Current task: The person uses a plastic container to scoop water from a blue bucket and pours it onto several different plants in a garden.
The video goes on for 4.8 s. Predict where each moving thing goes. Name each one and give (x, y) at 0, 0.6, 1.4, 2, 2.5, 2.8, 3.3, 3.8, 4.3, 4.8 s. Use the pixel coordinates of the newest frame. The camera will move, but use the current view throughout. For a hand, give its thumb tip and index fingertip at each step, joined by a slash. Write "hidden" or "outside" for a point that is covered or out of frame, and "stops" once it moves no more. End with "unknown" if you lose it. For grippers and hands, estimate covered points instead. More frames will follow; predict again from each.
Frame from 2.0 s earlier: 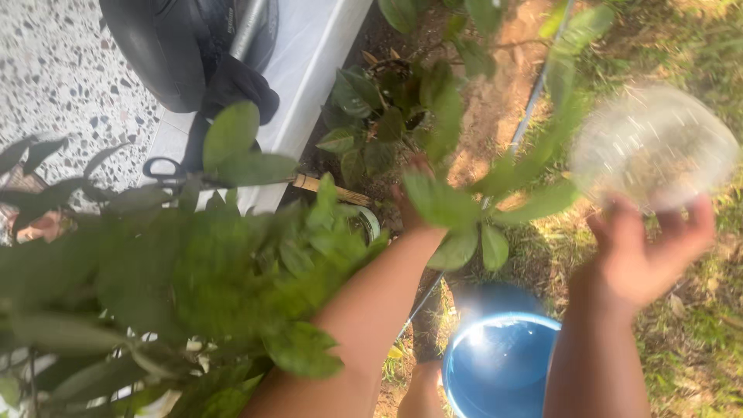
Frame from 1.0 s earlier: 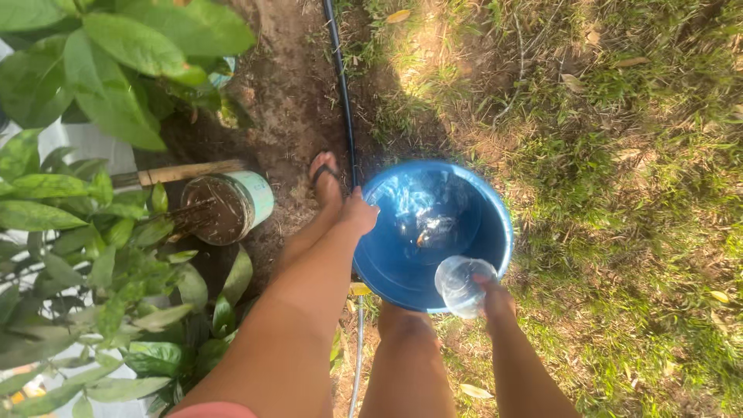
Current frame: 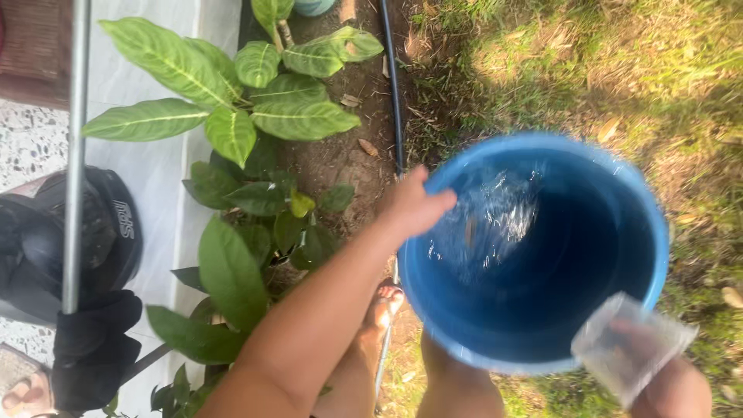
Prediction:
blue plastic bucket: (532, 253) (625, 1) outside (601, 7) (589, 14) stops
clear plastic container: (629, 346) (665, 101) (602, 31) (522, 115) (563, 45) (467, 19) (269, 29) (262, 38) (275, 14) outside
left hand: (454, 198)/(427, 179) (523, 18)/(493, 14) (511, 53)/(479, 3) (500, 51)/(474, 9) (460, 63)/(446, 36) (340, 36)/outside (237, 71)/(258, 79) (243, 28)/(264, 29) (269, 44)/(291, 39) (276, 48)/(302, 47)
right hand: (643, 320)/(623, 305) (682, 106)/(670, 96) (599, 58)/(634, 13) (541, 122)/(533, 120) (568, 68)/(564, 54) (488, 32)/(483, 18) (296, 26)/(288, 16) (273, 33)/(291, 17) (281, 19)/outside (255, 1)/outside

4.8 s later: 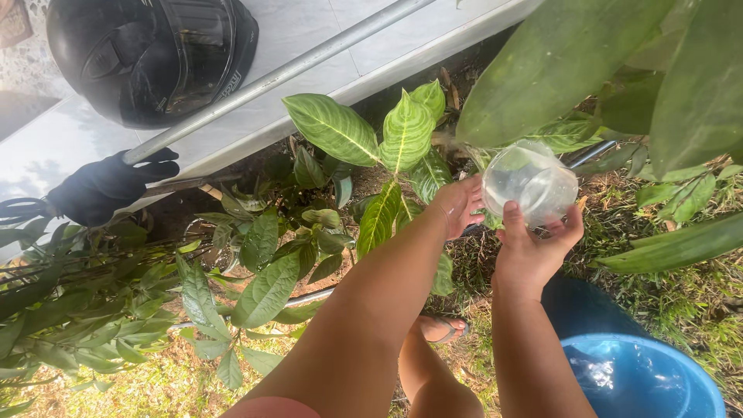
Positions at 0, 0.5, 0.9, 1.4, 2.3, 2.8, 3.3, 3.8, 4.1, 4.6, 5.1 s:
clear plastic container: (529, 185) (542, 154) (541, 174) (625, 402) (535, 323) (612, 396) (693, 242) (726, 129) outside (742, 249) (695, 355)
left hand: (478, 173)/(492, 182) (485, 172)/(499, 174) (480, 195)/(488, 190) (584, 361)/(570, 332) (596, 375)/(584, 351) (684, 391)/(694, 362) (637, 181)/(616, 173) (624, 80)/(606, 96) (706, 94)/(724, 100) (719, 97)/(697, 95) (630, 237)/(591, 232)
right hand: (511, 208)/(571, 206) (500, 182)/(587, 165) (506, 214)/(585, 189) (611, 412)/outside (538, 345)/(533, 336) outside/(619, 397) (691, 282)/(702, 259) (698, 147)/(742, 159) outside outside (661, 351)/(696, 382)

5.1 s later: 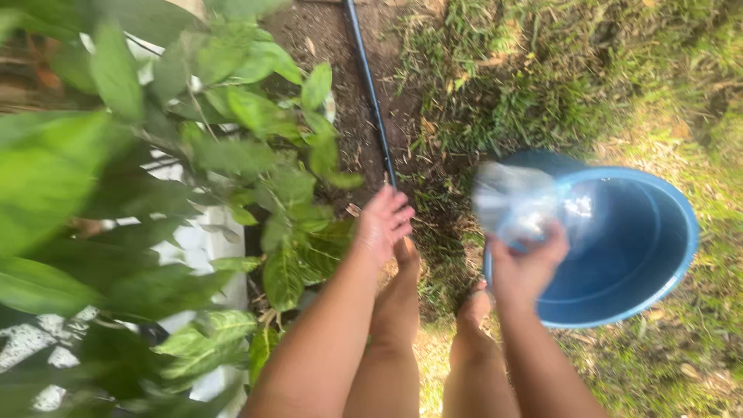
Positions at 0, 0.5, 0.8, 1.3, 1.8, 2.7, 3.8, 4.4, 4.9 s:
blue plastic bucket: (592, 242) (596, 245) (592, 235) (593, 248) (561, 231) stops
clear plastic container: (515, 203) (584, 226) (531, 207) (537, 252) (472, 310) (278, 307) (257, 366) outside outside
left hand: (388, 190)/(392, 193) (505, 247)/(496, 235) (498, 264)/(471, 239) (499, 282)/(464, 253) (405, 299)/(385, 284) (281, 277)/(280, 259) (274, 361)/(272, 351) (270, 385)/(267, 377) (249, 416)/(255, 403)
right hand: (489, 233)/(544, 215) (562, 246)/(608, 223) (531, 231)/(549, 207) (560, 278)/(547, 249) (504, 341)/(489, 300) (296, 320)/(291, 295) (274, 390)/(270, 349) outside outside

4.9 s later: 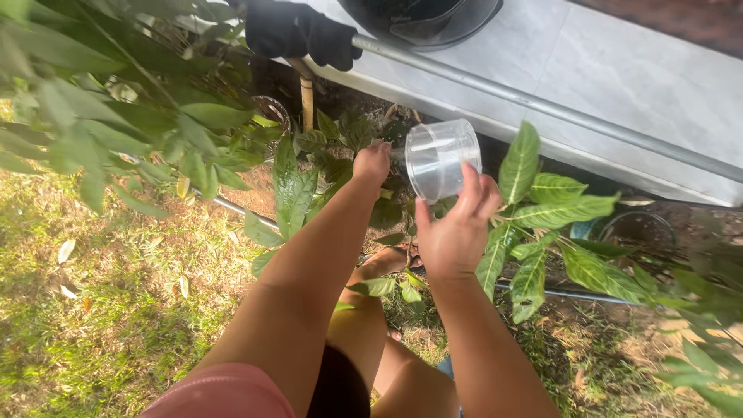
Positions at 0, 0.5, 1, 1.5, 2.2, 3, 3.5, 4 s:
blue plastic bucket: (446, 372) (446, 372) (446, 372) (446, 372) outside (465, 411) outside outside
clear plastic container: (442, 159) (579, 323) outside outside outside outside outside outside
left hand: (387, 145)/(384, 141) (459, 200)/(458, 191) (582, 346)/(573, 337) outside outside (508, 408)/(516, 392) outside outside
right hand: (421, 201)/(475, 161) (587, 372)/(602, 360) outside outside outside outside outside outside

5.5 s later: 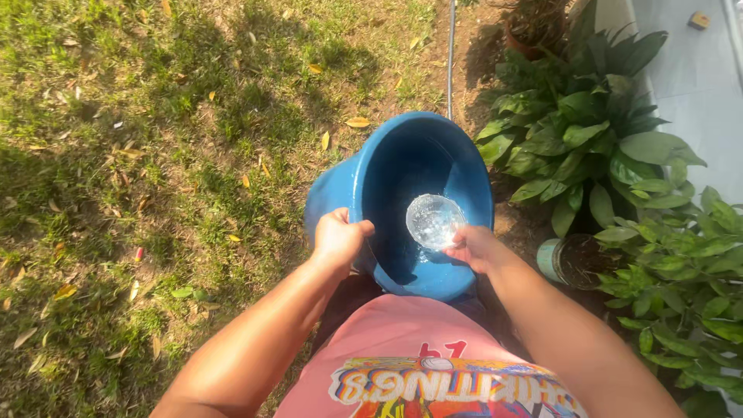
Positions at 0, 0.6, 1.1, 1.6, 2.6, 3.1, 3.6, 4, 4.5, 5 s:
blue plastic bucket: (404, 207) (463, 92) (496, 53) (497, 58) (523, 32) (521, 28) (505, 25) (496, 16) (498, 7) (495, 13)
clear plastic container: (435, 222) (516, 133) (586, 131) (607, 150) (634, 149) (652, 109) (661, 97) (668, 93) (692, 79) (657, 39)
left hand: (373, 228)/(371, 225) (425, 104)/(421, 102) (454, 63)/(450, 63) (455, 81)/(454, 80) (490, 54)/(487, 55) (489, 50)/(487, 51) (475, 51)/(471, 53) (467, 42)/(462, 46) (464, 34)/(459, 40) (461, 43)/(457, 46)
right hand: (457, 241)/(451, 235) (524, 159)/(517, 151) (584, 152)/(579, 147) (607, 165)/(602, 168) (641, 154)/(632, 171) (670, 111)/(653, 134) (681, 90)/(675, 104) (690, 79)/(686, 99) (683, 71)/(729, 83) (632, 69)/(679, 29)

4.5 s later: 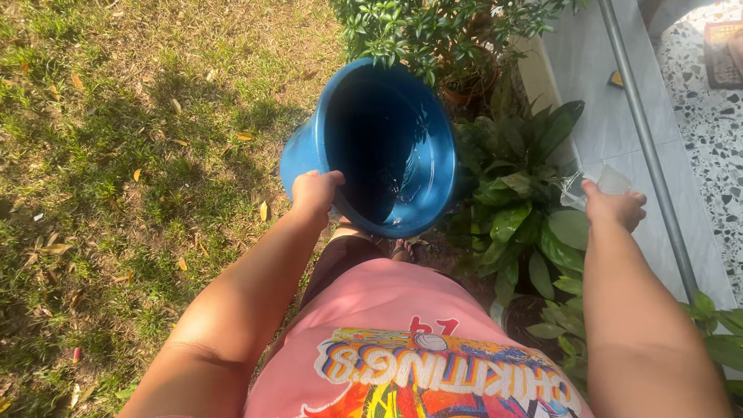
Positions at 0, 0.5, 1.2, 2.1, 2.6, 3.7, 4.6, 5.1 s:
blue plastic bucket: (373, 149) (370, 155) (339, 188) (361, 171) (381, 174) (349, 177) (255, 100) (213, 52)
clear plastic container: (596, 190) (548, 167) hidden (446, 199) (537, 230) (516, 162) outside outside
left hand: (341, 176)/(337, 182) (339, 186)/(336, 188) (317, 240)/(318, 235) (330, 212)/(330, 207) (340, 209)/(338, 206) (314, 217)/(314, 214) (227, 144)/(229, 143) (182, 89)/(184, 91)
right hand: (585, 184)/(632, 197) (528, 195)/(567, 160) (360, 189)/(362, 170) (458, 223)/(447, 216) (536, 255)/(532, 248) (524, 180)/(516, 180) outside outside

